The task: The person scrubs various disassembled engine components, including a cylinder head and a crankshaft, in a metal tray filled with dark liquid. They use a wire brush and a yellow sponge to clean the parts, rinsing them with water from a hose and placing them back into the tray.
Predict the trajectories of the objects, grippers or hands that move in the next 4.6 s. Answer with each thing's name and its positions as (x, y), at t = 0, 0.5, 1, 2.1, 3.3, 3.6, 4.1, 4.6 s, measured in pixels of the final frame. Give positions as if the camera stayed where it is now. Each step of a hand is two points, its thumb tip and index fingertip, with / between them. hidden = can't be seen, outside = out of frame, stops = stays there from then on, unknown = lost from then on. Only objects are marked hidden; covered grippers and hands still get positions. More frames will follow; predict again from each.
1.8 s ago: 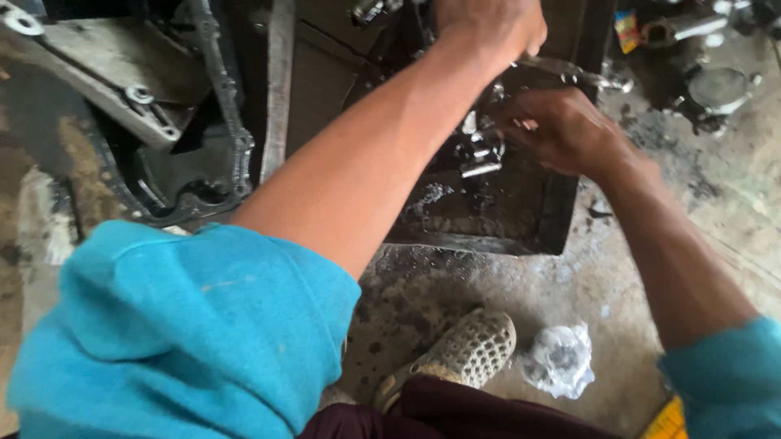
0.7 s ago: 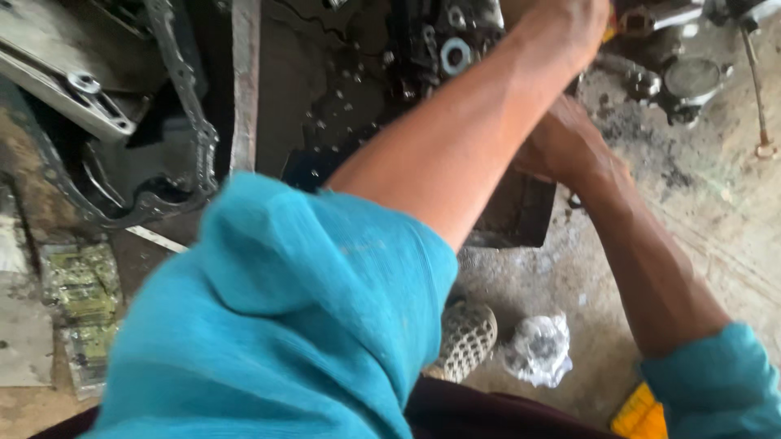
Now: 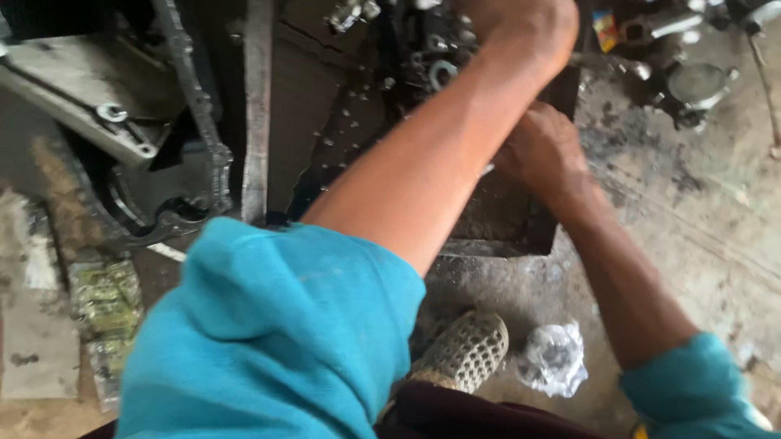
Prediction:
metal engine housing with yellow cap and hose: (437, 59) (382, 52) (376, 48) (442, 94) stops
flat metal scraper blade: hidden (538, 144) (508, 132) (478, 141) (483, 94) (487, 94) (487, 113) (489, 118)
left hand: (556, 29)/(538, 24) (475, 1)/(455, 4) (472, 2)/(453, 10) (478, 41)/(465, 11) (487, 66)/(476, 21) (490, 67)/(475, 25) (489, 70)/(481, 13) (494, 70)/(488, 8)
right hand: (490, 142)/(495, 122) (524, 145)/(527, 138) (497, 126)/(500, 134) (498, 152)/(487, 135) (466, 114)/(478, 88) (471, 114)/(489, 84) (467, 123)/(480, 104) (467, 135)/(487, 111)

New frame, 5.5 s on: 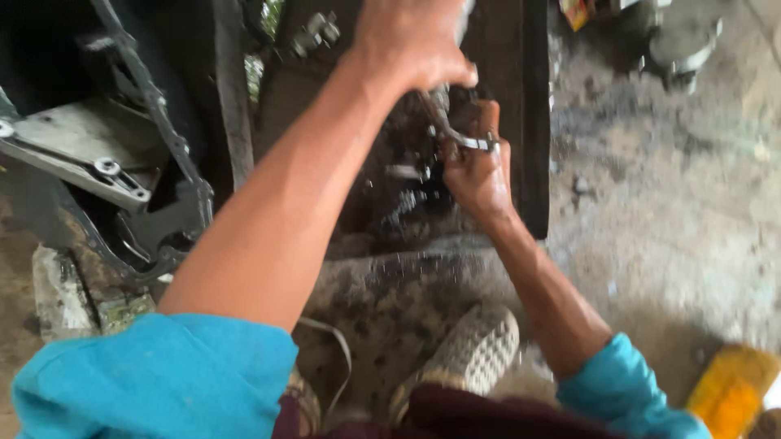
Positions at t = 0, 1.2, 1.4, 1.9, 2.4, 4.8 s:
metal engine housing with yellow cap and hose: (421, 107) (445, 89) (445, 100) (389, 75) (384, 78) hidden
flat metal scraper blade: hidden (477, 136) (472, 134) (471, 140) (465, 147) hidden
left hand: (463, 78)/(447, 29) (480, 29)/(465, 7) (472, 25)/(457, 14) (475, 20)/(450, 6) (472, 31)/(459, 9) unknown
right hand: (449, 140)/(468, 114) (467, 140)/(473, 136) (464, 142)/(469, 137) (465, 145)/(474, 145) (461, 151)/(468, 150) (505, 147)/(501, 139)

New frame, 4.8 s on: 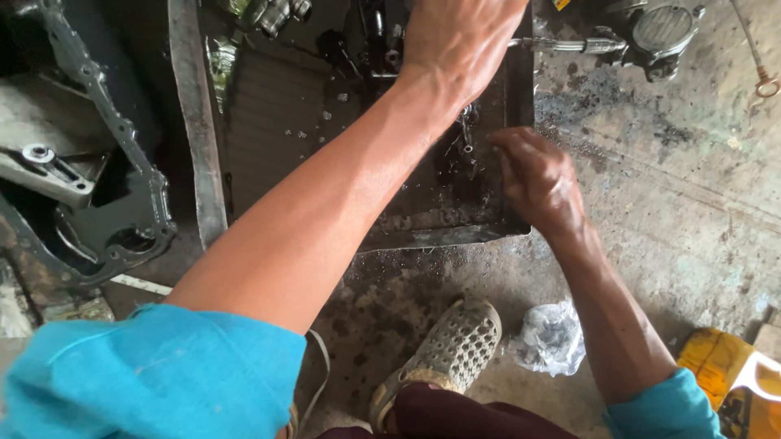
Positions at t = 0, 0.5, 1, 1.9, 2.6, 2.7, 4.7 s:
metal engine housing with yellow cap and hose: hidden hidden hidden (463, 110) (393, 59) (386, 59) hidden
flat metal scraper blade: hidden hidden hidden (502, 165) (510, 155) (506, 149) hidden
right hand: (497, 148)/(493, 139) (494, 158)/(486, 145) (494, 167)/(482, 140) (505, 176)/(507, 164) (490, 149)/(496, 145) (481, 142)/(495, 135) (460, 145)/(468, 144)

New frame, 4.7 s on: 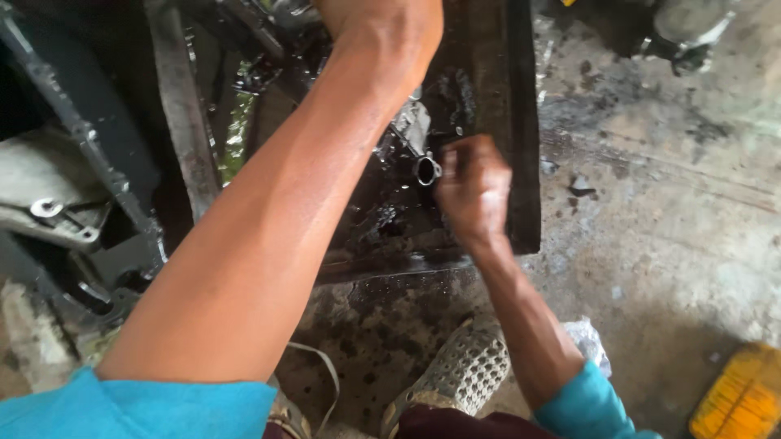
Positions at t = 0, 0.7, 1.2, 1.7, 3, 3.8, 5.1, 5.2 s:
metal engine housing with yellow cap and hose: hidden hidden (359, 93) (320, 107) (321, 112) (320, 110) (310, 107) (319, 109)
flat metal scraper blade: hidden hidden hidden (444, 156) (447, 133) (411, 136) (413, 161) (448, 150)
right hand: (447, 149)/(454, 148) (435, 150)/(440, 150) (434, 162)/(439, 156) (438, 153)/(439, 151) (443, 141)/(444, 133) (416, 150)/(415, 146) (404, 171)/(402, 173) (426, 157)/(423, 160)

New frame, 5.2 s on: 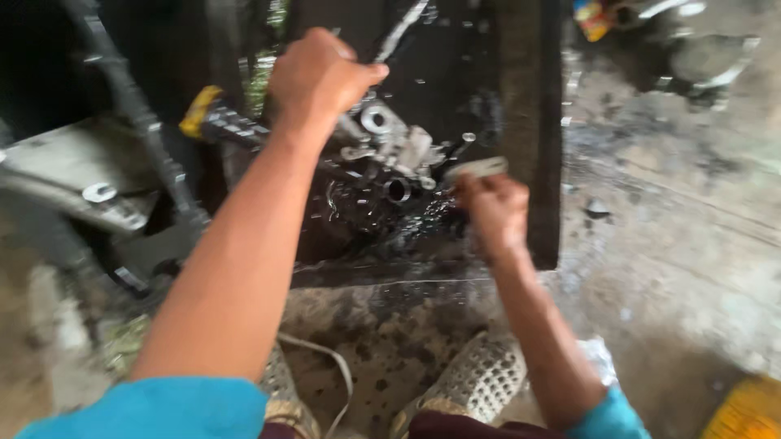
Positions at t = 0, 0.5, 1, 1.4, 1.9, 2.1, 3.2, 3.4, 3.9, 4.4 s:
flat metal scraper blade: (476, 169) (453, 170) (461, 177) (488, 150) (467, 151) (452, 164) (471, 126) (458, 127) (453, 125) (450, 120)
left hand: (377, 74)/(342, 62) (374, 79)/(342, 78) (370, 77)/(343, 97) (360, 72)/(333, 93) (368, 77)/(334, 68) (368, 76)/(332, 64) (365, 75)/(340, 80) (365, 72)/(337, 70) stops
right hand: (455, 175)/(450, 177) (437, 173)/(432, 180) (455, 183)/(443, 186) (477, 155)/(481, 147) (466, 149)/(465, 140) (462, 157)/(454, 148) (464, 130)/(468, 126) (451, 126)/(459, 129) (447, 131)/(456, 134) (444, 130)/(454, 138)

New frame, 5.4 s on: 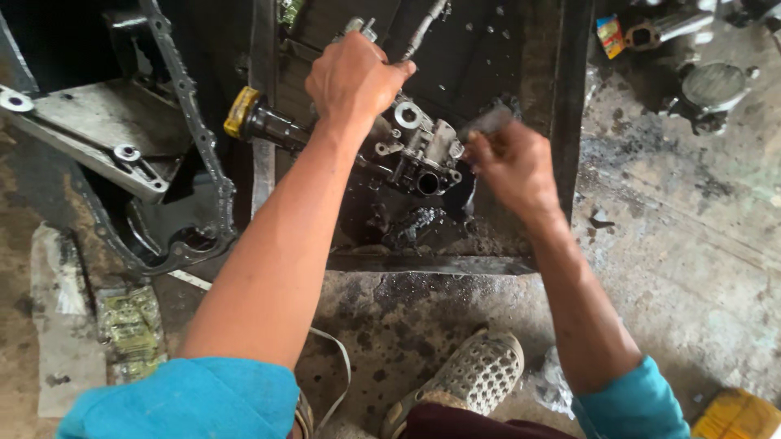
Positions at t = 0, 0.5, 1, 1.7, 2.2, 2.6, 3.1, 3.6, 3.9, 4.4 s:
flat metal scraper blade: (486, 124) (447, 93) (458, 113) (458, 140) (461, 156) (467, 150) (445, 146) (443, 129) (442, 119) (440, 132)
right hand: (471, 137)/(475, 135) (449, 115)/(456, 112) (463, 117)/(463, 109) (472, 146)/(454, 125) (463, 160)/(450, 142) (449, 160)/(438, 150) (437, 157)/(424, 154) (440, 157)/(417, 150) (435, 140)/(432, 132) (433, 133)/(429, 134)

